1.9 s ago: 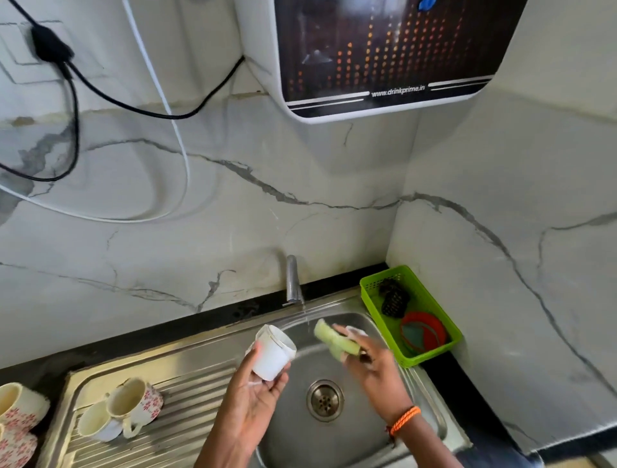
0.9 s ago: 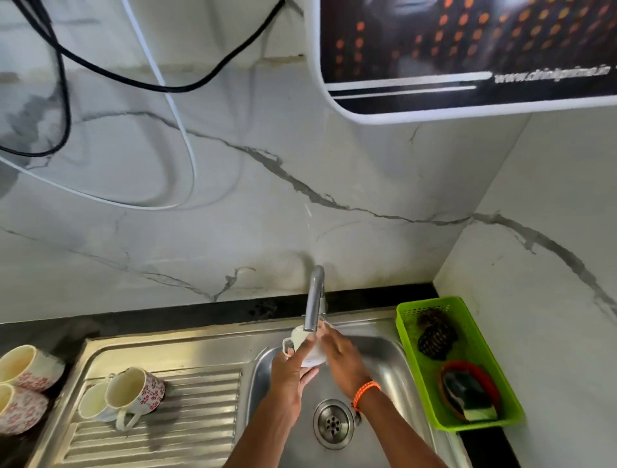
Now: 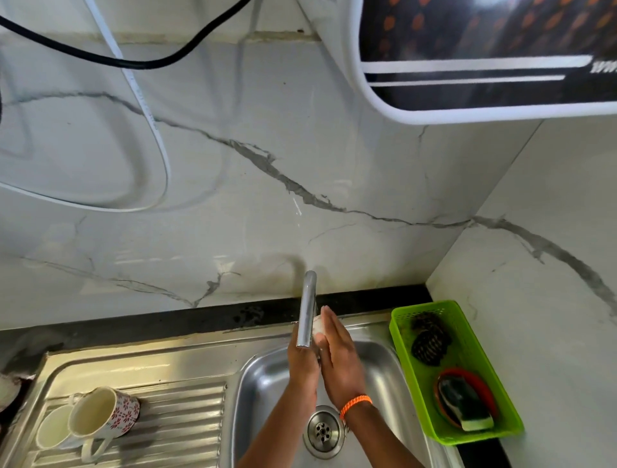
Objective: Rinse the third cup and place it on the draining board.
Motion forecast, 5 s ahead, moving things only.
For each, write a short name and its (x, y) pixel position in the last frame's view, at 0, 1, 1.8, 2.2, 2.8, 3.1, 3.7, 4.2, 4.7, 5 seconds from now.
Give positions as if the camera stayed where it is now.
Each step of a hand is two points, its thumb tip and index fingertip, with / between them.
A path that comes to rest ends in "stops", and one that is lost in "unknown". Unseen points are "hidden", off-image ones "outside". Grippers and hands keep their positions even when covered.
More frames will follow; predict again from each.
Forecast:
small white cup: (317, 327) (315, 347) (307, 346) (296, 335) (316, 340) (313, 346) (328, 321) (298, 325) (331, 339) (316, 321)
left hand: (314, 335)/(315, 325) (298, 313)/(322, 324) (318, 334)/(311, 334) (304, 324)/(301, 328) (332, 329)/(321, 325) (336, 354)/(319, 342) (336, 352)/(331, 330) (293, 344)/(290, 325) (308, 354)/(321, 355) (297, 333)/(307, 333)
right hand: (320, 332)/(325, 307) (324, 317)/(309, 328) (318, 320)/(314, 324) (313, 323)/(315, 330) (331, 324)/(321, 329) (329, 332)/(320, 339) (339, 318)/(343, 291) (314, 324)/(309, 314) (336, 330)/(344, 316) (324, 324)/(327, 297)

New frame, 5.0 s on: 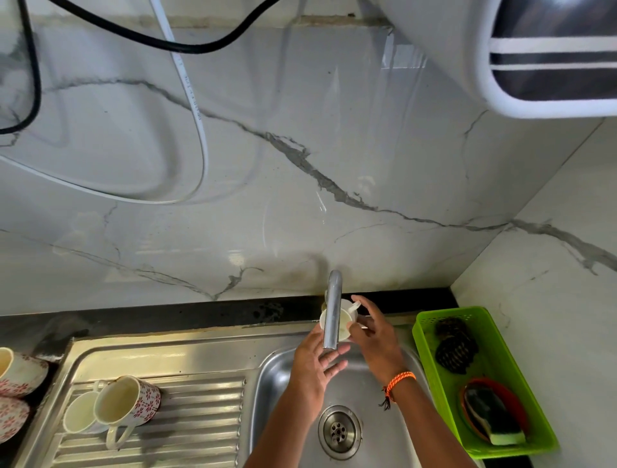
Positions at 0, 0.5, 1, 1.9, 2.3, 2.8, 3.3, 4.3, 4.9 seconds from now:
small white cup: (340, 321) (333, 333) (329, 344) (342, 342) (333, 332) (329, 346) (343, 353) (333, 347) (332, 347)
left hand: (320, 333)/(330, 334) (319, 336)/(330, 350) (336, 343)/(328, 335) (361, 353)/(334, 320) (327, 355)/(319, 321) (343, 359)/(323, 332) (361, 377)/(337, 338) (325, 340)/(320, 341) (335, 348)/(327, 340)
right hand: (349, 325)/(352, 297) (346, 333)/(349, 311) (344, 360)/(339, 317) (347, 344)/(351, 331) (333, 349)/(348, 316) (351, 363)/(358, 323) (349, 359)/(357, 341) (344, 349)/(350, 327) (347, 368)/(342, 317)

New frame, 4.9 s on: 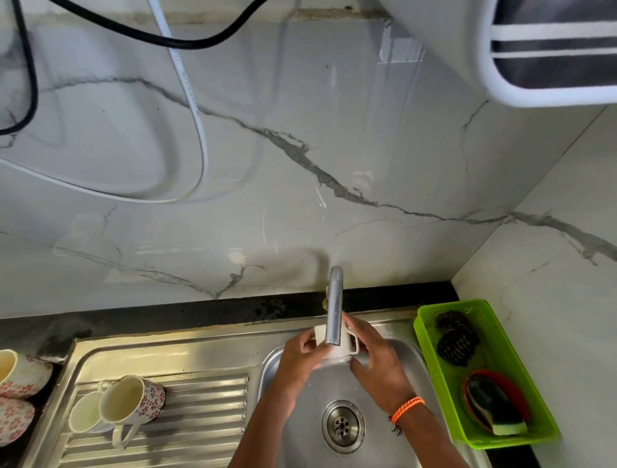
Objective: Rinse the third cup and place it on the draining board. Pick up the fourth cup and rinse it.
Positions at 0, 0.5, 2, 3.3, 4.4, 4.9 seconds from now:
small white cup: (335, 343) (339, 351) outside (87, 459) (81, 460) (81, 460)
mug with red flowers: (14, 420) (14, 420) (14, 420) (14, 420) outside (122, 428)
left hand: (338, 343)/(329, 335) (352, 372)/(328, 333) outside outside outside outside/(63, 458)
right hand: (350, 363)/(344, 312) (351, 394)/(353, 331) outside outside/(60, 445) outside outside/(97, 430)

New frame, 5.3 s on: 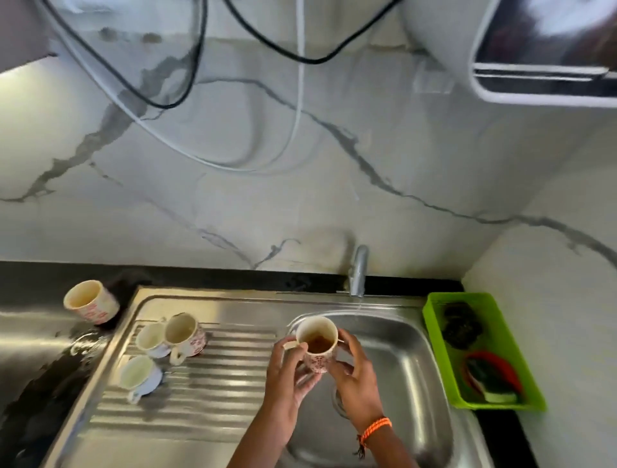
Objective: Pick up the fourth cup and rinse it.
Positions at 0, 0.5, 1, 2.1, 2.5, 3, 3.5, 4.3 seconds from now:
mug with red flowers: (317, 343) (376, 314) (378, 288) (364, 311) (376, 296) (357, 302) (355, 305) (340, 323)
left hand: (308, 351)/(303, 342) (369, 315)/(364, 315) (363, 284)/(365, 287) (358, 316)/(351, 312) (368, 312)/(361, 290) (352, 308)/(344, 300) (364, 331)/(346, 287) (347, 331)/(327, 320)
right hand: (327, 361)/(333, 333) (385, 314)/(392, 309) (389, 295)/(393, 281) (375, 320)/(378, 309) (389, 302)/(389, 283) (372, 303)/(366, 294) (378, 311)/(372, 290) (430, 329)/(422, 321)

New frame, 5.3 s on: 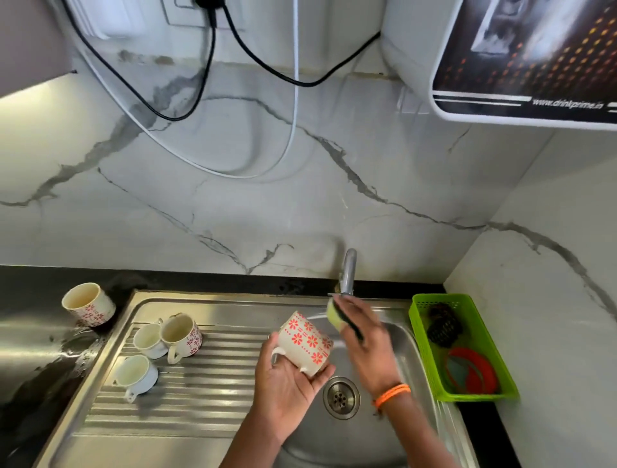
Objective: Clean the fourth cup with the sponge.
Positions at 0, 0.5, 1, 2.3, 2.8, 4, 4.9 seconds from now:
yellow-green sponge: (342, 318) (284, 344) (264, 358) (276, 357) (255, 368) (188, 356) (190, 366)
mug with red flowers: (304, 344) (268, 360) (256, 377) (266, 347) (250, 344) (191, 371) (196, 365)
left hand: (282, 332)/(313, 335) (247, 344)/(285, 355) (235, 356)/(271, 377) (250, 333)/(291, 338) (228, 335)/(266, 336) (188, 356)/(214, 342) (190, 351)/(209, 348)
right hand: (343, 326)/(334, 298) (298, 357)/(287, 326) (273, 367)/(268, 337) (282, 377)/(283, 338) (261, 388)/(259, 347) (200, 372)/(196, 340) (207, 386)/(197, 357)

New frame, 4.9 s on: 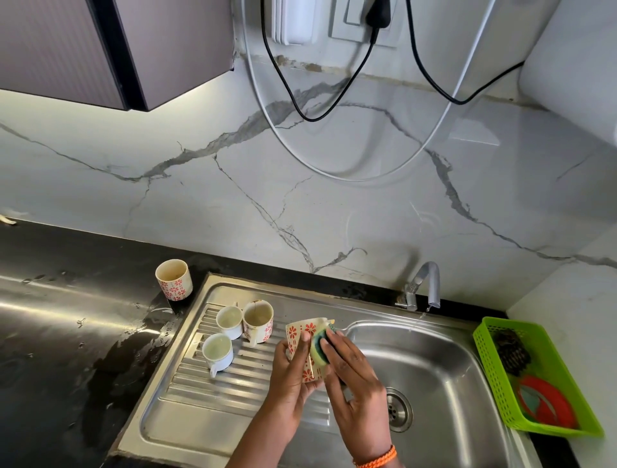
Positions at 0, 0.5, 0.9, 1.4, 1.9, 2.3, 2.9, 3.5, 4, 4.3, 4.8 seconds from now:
yellow-green sponge: (320, 346) (326, 333) (330, 327) (323, 321) (323, 322) (316, 337) (310, 333) (316, 309) (317, 312) (314, 338) (316, 321)
mug with red flowers: (307, 348) (310, 346) (313, 348) (308, 344) (308, 334) (303, 329) (297, 340) (303, 338) (303, 336) (299, 334) (296, 336)
left hand: (312, 333)/(309, 335) (315, 334)/(315, 332) (310, 333)/(328, 339) (297, 322)/(313, 324) (312, 331)/(319, 327) (296, 327)/(306, 327) (303, 331)/(306, 328) (298, 326)/(313, 328) (312, 323)/(325, 324) (298, 318)/(310, 323) (299, 313)/(308, 318)
right hand: (328, 368)/(326, 339) (334, 354)/(329, 330) (333, 342)/(334, 317) (324, 342)/(330, 307) (325, 342)/(327, 309) (315, 359)/(321, 322) (317, 355)/(313, 321) (322, 330)/(324, 295) (322, 333)/(323, 297) (321, 360)/(322, 325) (319, 341)/(323, 307)

